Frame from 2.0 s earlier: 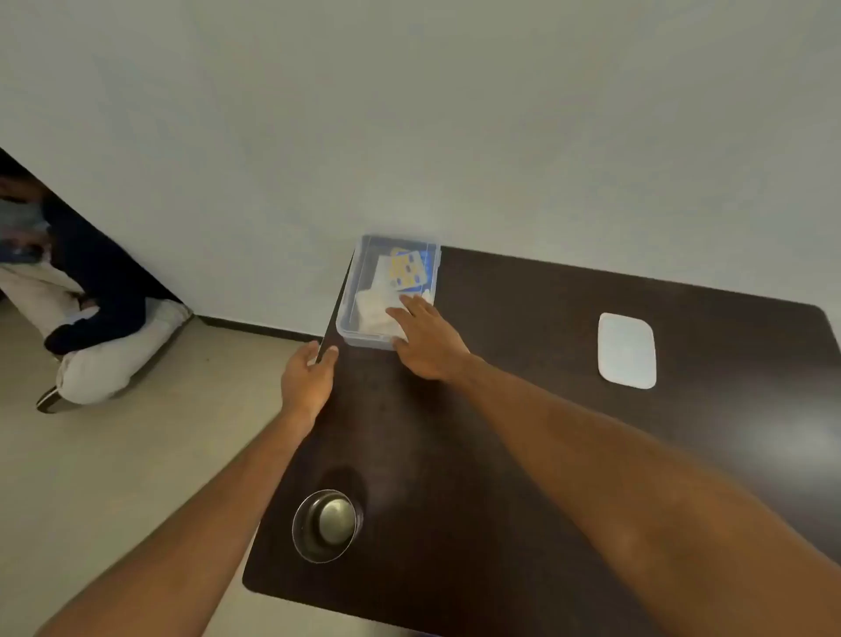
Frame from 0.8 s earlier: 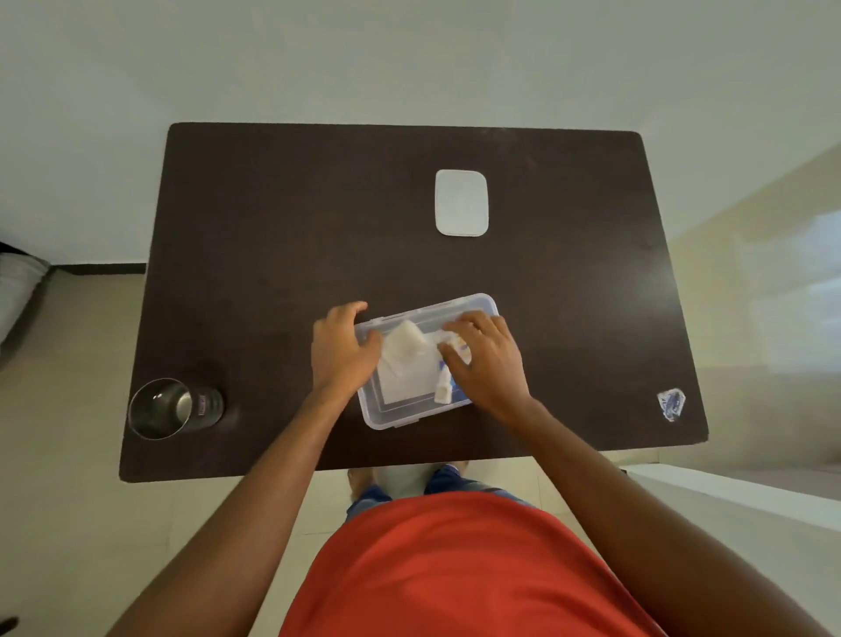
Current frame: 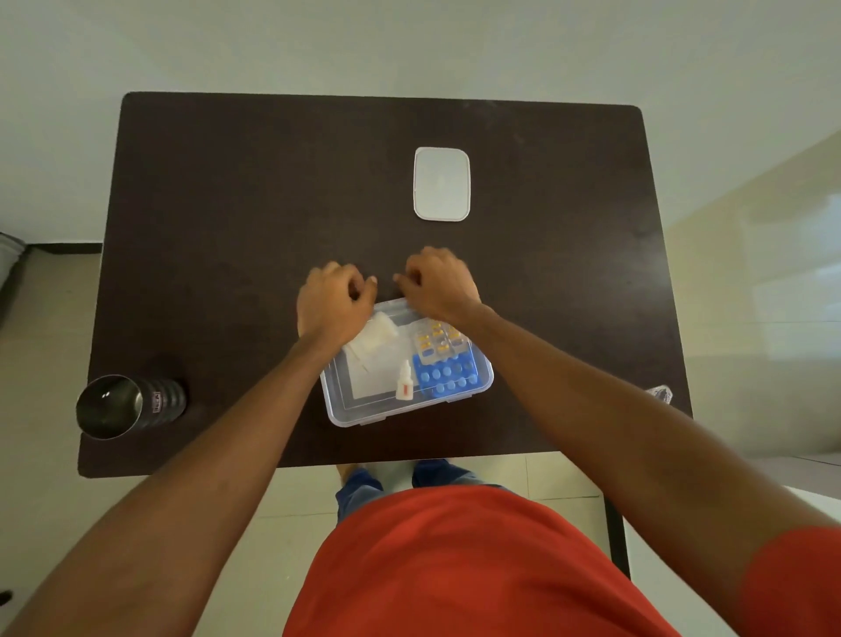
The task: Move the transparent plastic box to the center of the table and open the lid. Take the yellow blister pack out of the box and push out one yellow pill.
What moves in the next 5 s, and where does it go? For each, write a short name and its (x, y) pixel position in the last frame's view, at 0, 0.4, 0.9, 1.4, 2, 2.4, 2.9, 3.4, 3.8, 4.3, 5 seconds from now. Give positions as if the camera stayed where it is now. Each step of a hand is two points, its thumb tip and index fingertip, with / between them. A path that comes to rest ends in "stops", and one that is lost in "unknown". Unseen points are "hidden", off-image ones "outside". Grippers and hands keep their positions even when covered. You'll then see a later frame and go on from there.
transparent plastic box with hinged lid: (406, 363) (399, 358) (388, 335) (386, 333) (387, 327) (390, 325) (390, 325) (390, 331) stops
yellow blister pack: (439, 341) (439, 341) (439, 341) (439, 341) (403, 327) (409, 319) (408, 319) (417, 325) (382, 423) (367, 439) (373, 468)
left hand: (372, 279)/(363, 296) (321, 378)/(318, 368) (278, 348)/(302, 351) (308, 405)/(314, 407) (314, 357)/(300, 335) (320, 354)/(313, 329) (320, 355)/(313, 329) (307, 352)/(304, 332) (382, 385)/(379, 362) (367, 396)/(371, 376) (376, 396)/(383, 388)
right hand: (402, 274)/(415, 288) (469, 337)/(472, 336) (500, 324)/(473, 323) (488, 391)/(476, 395) (432, 329)/(434, 303) (413, 332)/(414, 303) (406, 336)/(411, 297) (451, 290)/(441, 296) (415, 377)/(409, 369) (401, 383)/(395, 368) (394, 388)/(392, 387)

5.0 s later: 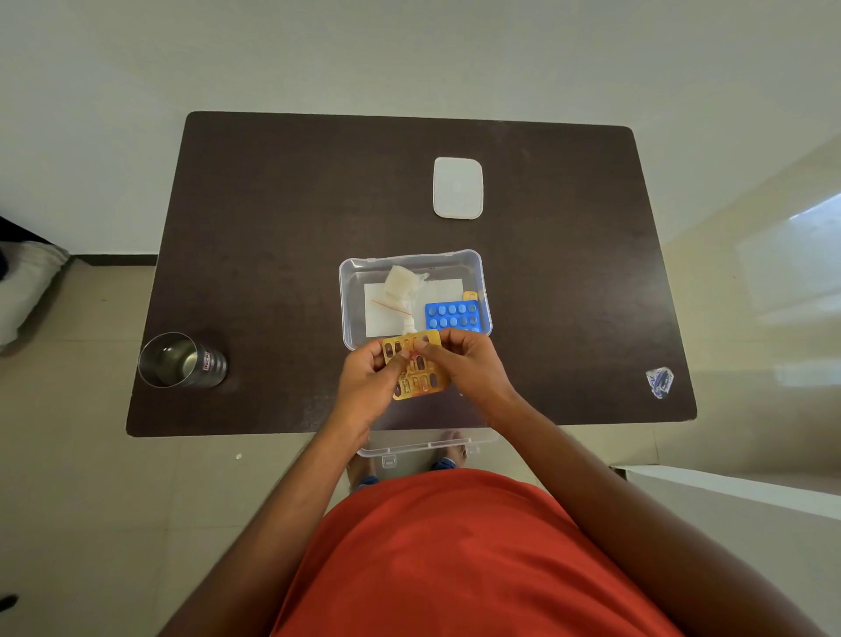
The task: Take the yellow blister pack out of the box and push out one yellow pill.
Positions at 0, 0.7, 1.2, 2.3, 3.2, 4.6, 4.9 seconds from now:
yellow blister pack: (415, 364) (414, 370) (406, 362) (404, 366) (408, 364) (438, 289) (436, 291)
small yellow pill: hidden hidden hidden hidden hidden (477, 243) (472, 189)
left hand: (405, 351)/(411, 345) (409, 357)/(411, 348) (398, 352)/(400, 344) (397, 352)/(407, 345) (400, 353)/(410, 346) (440, 267)/(433, 257) (450, 220)/(441, 211)
right hand: (421, 342)/(418, 345) (420, 350)/(410, 352) (418, 341)/(416, 333) (417, 340)/(414, 332) (416, 348)/(414, 339) (478, 249)/(474, 244) (475, 193)/(472, 189)

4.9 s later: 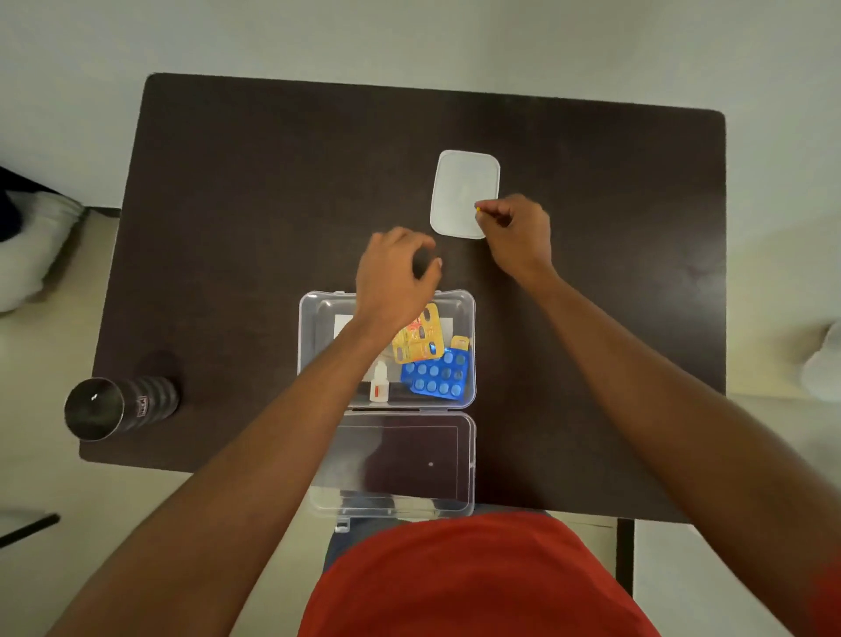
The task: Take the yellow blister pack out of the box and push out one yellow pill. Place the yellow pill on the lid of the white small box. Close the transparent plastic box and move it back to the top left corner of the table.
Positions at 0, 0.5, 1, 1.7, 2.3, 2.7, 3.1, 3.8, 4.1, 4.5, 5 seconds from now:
transparent plastic box with hinged lid: (388, 351) (388, 351) (388, 351) (388, 351) (388, 351) (388, 354) (368, 383) (388, 355) stops
small yellow pill: (477, 209) (464, 187) stops
left hand: (439, 256)/(431, 239) (462, 233)/(437, 194) (462, 231)/(438, 190) (462, 231)/(439, 189) (306, 299)/(298, 275) (300, 460)/(303, 443) (279, 468)/(288, 460) (285, 289)/(301, 322) (304, 284)/(304, 279) (342, 296)/(346, 292) (339, 297)/(345, 295)
right hand: (482, 212)/(480, 204) (465, 190)/(460, 180) (465, 189)/(464, 175) (466, 190)/(469, 173) (502, 299)/(498, 283) (471, 442)/(481, 423) (498, 467)/(476, 463) (474, 298)/(468, 296) (468, 300)/(464, 285) (420, 299)/(426, 289) (425, 291)/(436, 283)

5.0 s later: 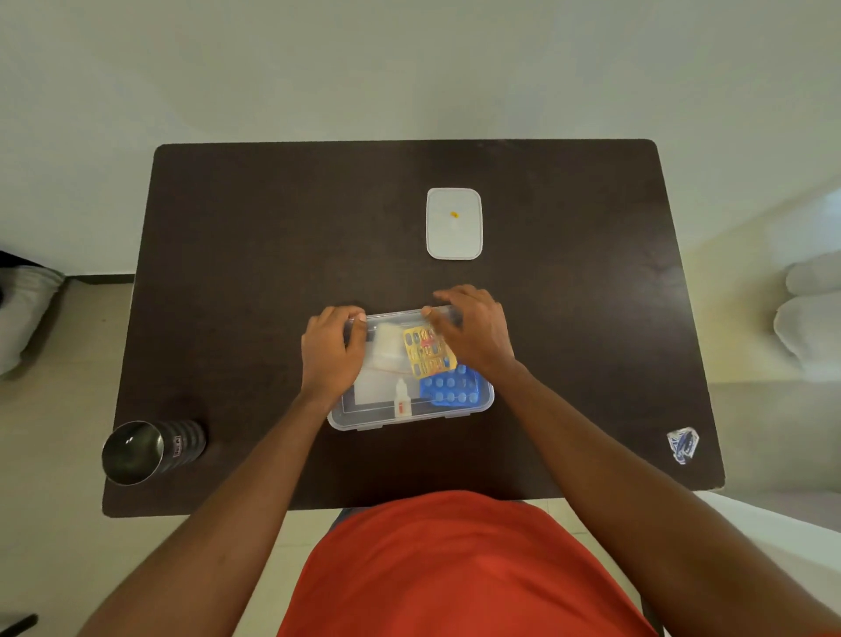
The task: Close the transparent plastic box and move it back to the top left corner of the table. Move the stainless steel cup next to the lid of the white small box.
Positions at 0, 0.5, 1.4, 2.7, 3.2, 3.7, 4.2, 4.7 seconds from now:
transparent plastic box with hinged lid: (409, 369) (366, 355) (203, 224) (193, 216) stops
stainless steel cup: (152, 449) (152, 449) (152, 449) (150, 446) (178, 420) (368, 243) (387, 200) (385, 205)
left hand: (358, 318)/(361, 318) (315, 404)/(317, 398) (158, 244)/(169, 230) (184, 489)/(139, 481) (208, 470)/(149, 462) (333, 363)/(297, 318) (353, 337)/(319, 280) (341, 329)/(318, 282)
right hand: (435, 304)/(442, 297) (447, 382)/(453, 372) (234, 250)/(241, 231) (150, 508)/(126, 412) (170, 468)/(158, 398) (335, 271)/(369, 226) (355, 218)/(394, 180) (364, 232)/(407, 185)

